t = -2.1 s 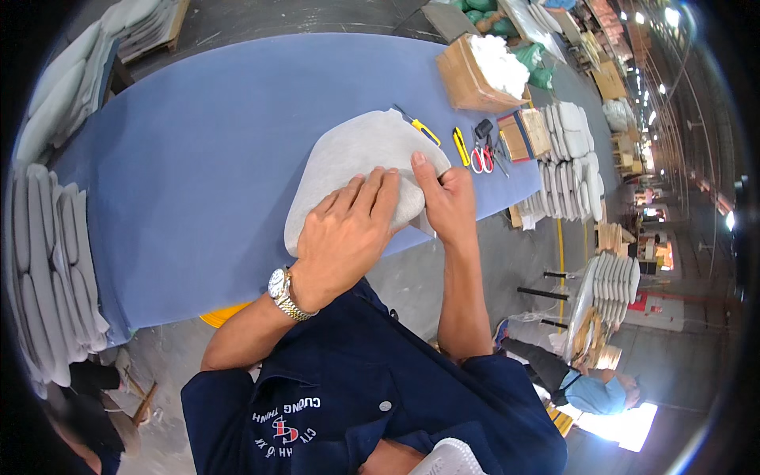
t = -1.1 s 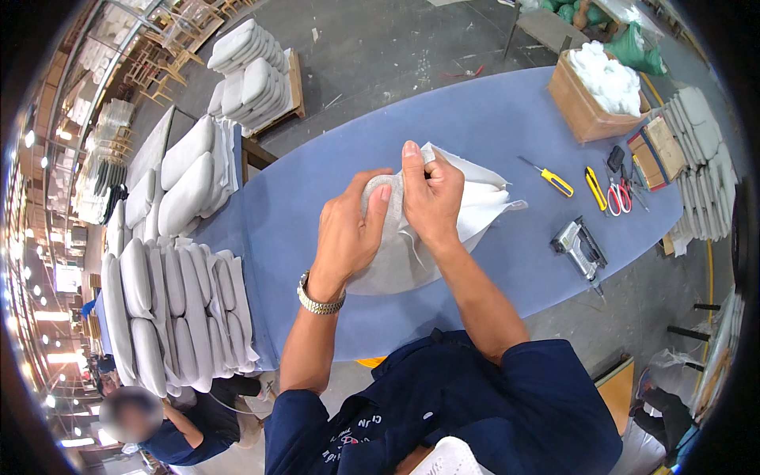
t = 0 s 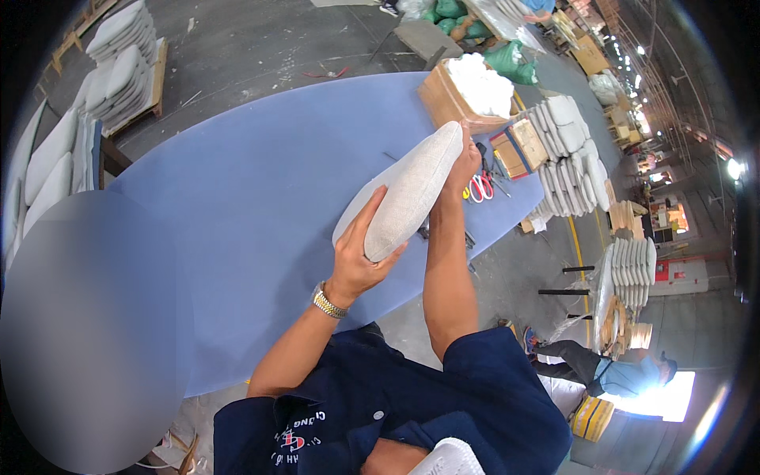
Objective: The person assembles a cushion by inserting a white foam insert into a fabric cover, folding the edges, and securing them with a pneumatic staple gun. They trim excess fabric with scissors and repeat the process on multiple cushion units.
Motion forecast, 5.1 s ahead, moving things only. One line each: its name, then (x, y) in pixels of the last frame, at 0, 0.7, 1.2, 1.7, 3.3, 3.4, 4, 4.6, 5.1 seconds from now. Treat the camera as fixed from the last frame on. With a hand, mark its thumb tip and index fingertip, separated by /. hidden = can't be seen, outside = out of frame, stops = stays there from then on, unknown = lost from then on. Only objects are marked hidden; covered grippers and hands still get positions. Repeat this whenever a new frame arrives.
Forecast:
gray fabric-covered cushion: (401, 194) (280, 267) (320, 251) (324, 261) (362, 213) (363, 213) (360, 205) (357, 215) (361, 208)
yellow-handled screwdriver: (416, 172) (416, 172) (416, 172) (416, 172) (411, 168) (411, 171) (394, 172) (380, 166) (381, 173)
left hand: (403, 239)/(379, 192) (185, 199)/(226, 202) (287, 192)/(310, 152) (303, 222)/(311, 211) (329, 170)/(335, 151) (331, 169)/(338, 151) (329, 153)/(337, 140) (341, 140)/(333, 141) (339, 149)/(340, 142)
right hand: (467, 120)/(448, 138) (294, 307)/(294, 320) (334, 205)/(333, 158) (350, 212)/(340, 189) (410, 180)/(414, 166) (414, 183)/(417, 169) (404, 206)/(389, 180) (386, 193)/(380, 173) (391, 200)/(383, 177)

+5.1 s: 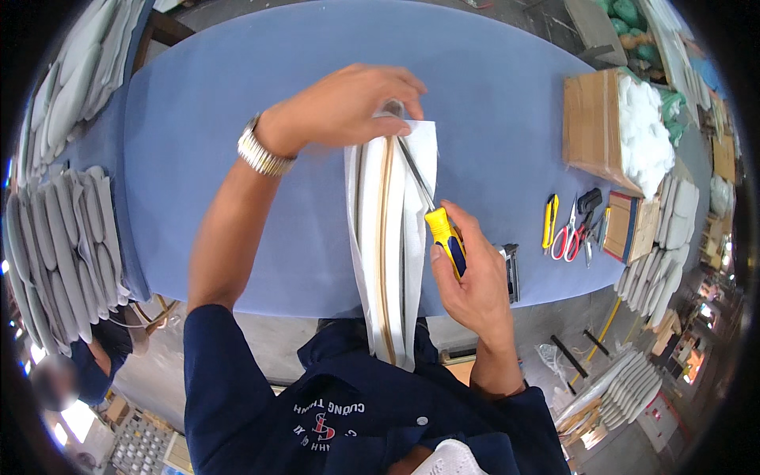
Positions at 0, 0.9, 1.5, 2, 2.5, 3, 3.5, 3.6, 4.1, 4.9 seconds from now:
gray fabric-covered cushion: (389, 237) (392, 233) (385, 231) (376, 224) (372, 222) (373, 221) (366, 219) (363, 219) (355, 221) (357, 209)
yellow-handled screwdriver: (437, 223) (442, 205) (428, 211) (408, 212) (404, 206) (409, 202) (400, 196) (394, 191) (400, 239) (453, 158)
left hand: (403, 130)/(412, 116) (418, 119)/(415, 118) (413, 88)/(419, 113) (392, 85)/(410, 108) (377, 89)/(406, 100) (374, 92)/(402, 98) (363, 95)/(398, 99) (358, 94)/(393, 97) (376, 102)/(373, 92) (344, 96)/(370, 92)
right hand: (437, 250)/(448, 207) (441, 231)/(454, 190) (421, 230)/(439, 187) (402, 228)/(418, 191) (395, 222)/(413, 184) (399, 216)/(417, 177) (389, 209)/(402, 165) (385, 206)/(396, 161) (400, 257)/(407, 210) (465, 170)/(455, 135)

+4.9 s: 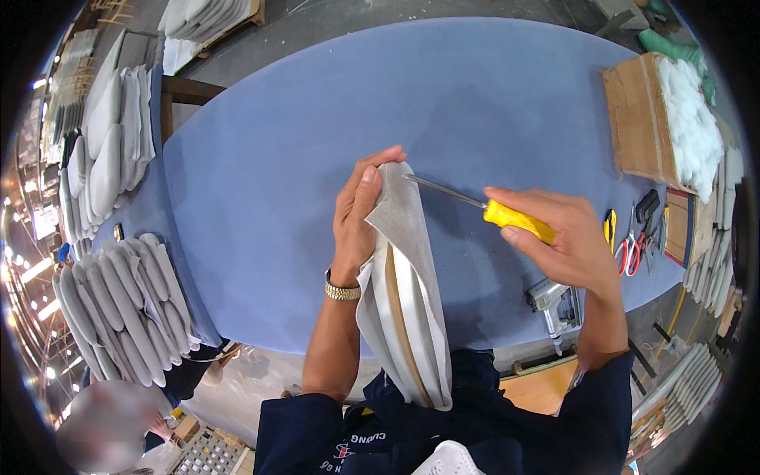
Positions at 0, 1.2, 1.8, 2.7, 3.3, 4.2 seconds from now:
gray fabric-covered cushion: (404, 283) (403, 300) (350, 336) (359, 300) (366, 296) (357, 421)
yellow-handled screwdriver: (496, 213) (505, 232) stops
left hand: (370, 166)/(398, 151) (275, 137)/(331, 167) (346, 385)/(307, 365) (400, 355)/(368, 323) (405, 344)/(366, 319) (325, 464)/(290, 402)
right hand: (508, 234)/(494, 195) (430, 308)/(425, 250) (320, 329)/(299, 329) (379, 346)/(405, 342) (372, 345)/(384, 326) (287, 399)/(356, 377)

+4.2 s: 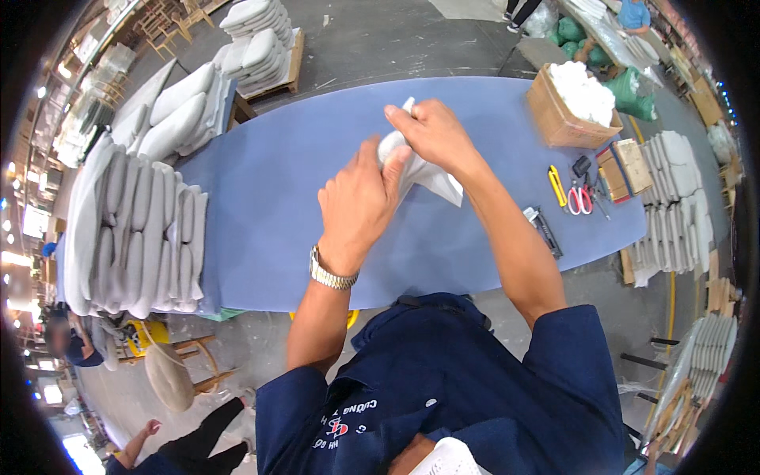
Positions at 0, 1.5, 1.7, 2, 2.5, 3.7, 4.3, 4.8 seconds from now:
gray fabric-covered cushion: (416, 166) (414, 93) (429, 115) (375, 161) (421, 228) (448, 209) (457, 193) (439, 192)
left hand: (404, 150)/(377, 141) (417, 116)/(378, 90) (428, 156)/(394, 133) (320, 165)/(341, 160) (376, 181)/(396, 180) (439, 139)/(436, 141) (439, 153)/(441, 152) (422, 134)/(430, 129)
right hand: (389, 112)/(414, 140) (443, 41)/(435, 59) (470, 56)/(456, 72) (405, 105)/(424, 141) (418, 165)/(425, 174) (445, 142)/(441, 151) (442, 160)/(451, 163) (428, 166)/(433, 165)

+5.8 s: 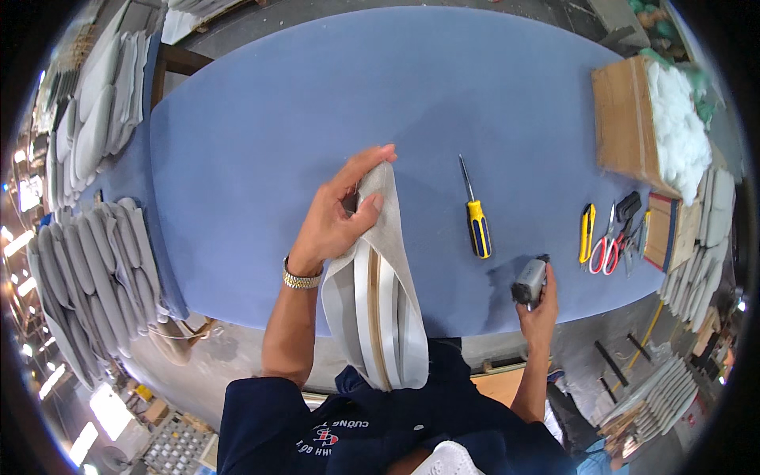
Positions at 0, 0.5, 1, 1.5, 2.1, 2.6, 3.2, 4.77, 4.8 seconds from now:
gray fabric-covered cushion: (375, 285) (382, 271) (381, 261) (381, 262) (376, 262) (388, 272) (278, 281) (256, 367) (255, 367)
pneumatic staple gun: (531, 283) (462, 248) (462, 237) (462, 235) (455, 226) (446, 216) (520, 259) stops
left hand: (378, 201)/(386, 147) (390, 215)/(401, 148) (386, 220)/(400, 151) (407, 125)/(422, 172) (392, 128)/(413, 173) (395, 124)/(400, 150) (128, 138)/(155, 203) (228, 349)/(132, 289) (232, 352)/(136, 294)
right hand: (519, 300)/(547, 263) (449, 266)/(438, 193) (440, 253)/(429, 185) (439, 254)/(420, 181) (429, 248)/(399, 172) (449, 251)/(426, 179) (457, 314)/(446, 300) (265, 467)/(249, 441) (262, 458)/(241, 430)

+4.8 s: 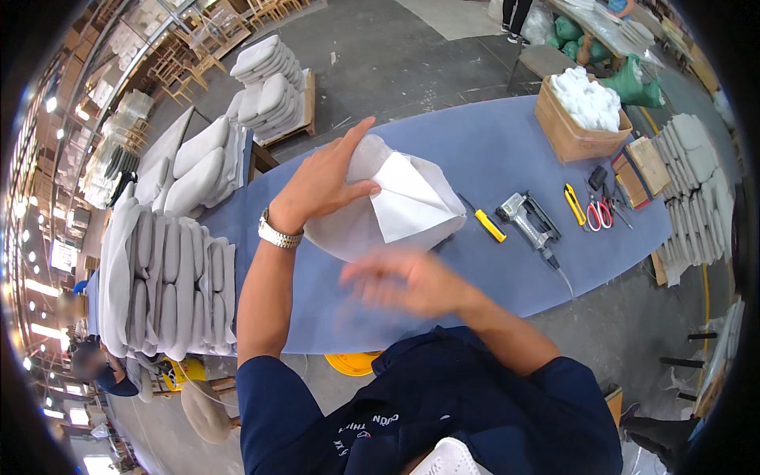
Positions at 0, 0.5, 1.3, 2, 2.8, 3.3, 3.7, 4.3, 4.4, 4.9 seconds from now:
gray fabric-covered cushion: (386, 204) (384, 211) (386, 214) (349, 288) (412, 273) (442, 241) (386, 235) (381, 252) (370, 256) (326, 295)
left hand: (376, 191)/(371, 117) (391, 200)/(379, 126) (392, 220)/(372, 172) (304, 322)/(297, 274) (339, 330)/(359, 318) (441, 222)/(436, 174) (394, 263)/(373, 199) (380, 277)/(357, 219) (355, 286)/(337, 230) (285, 307)/(275, 279)
right hand: (373, 292)/(355, 278) (425, 189)/(403, 171) (442, 198)/(434, 197) (383, 301)/(372, 261) (451, 168)/(418, 182) (472, 140)/(438, 139) (412, 239)/(411, 180) (361, 190)/(364, 177) (365, 182)/(361, 190) (368, 298)/(366, 257)

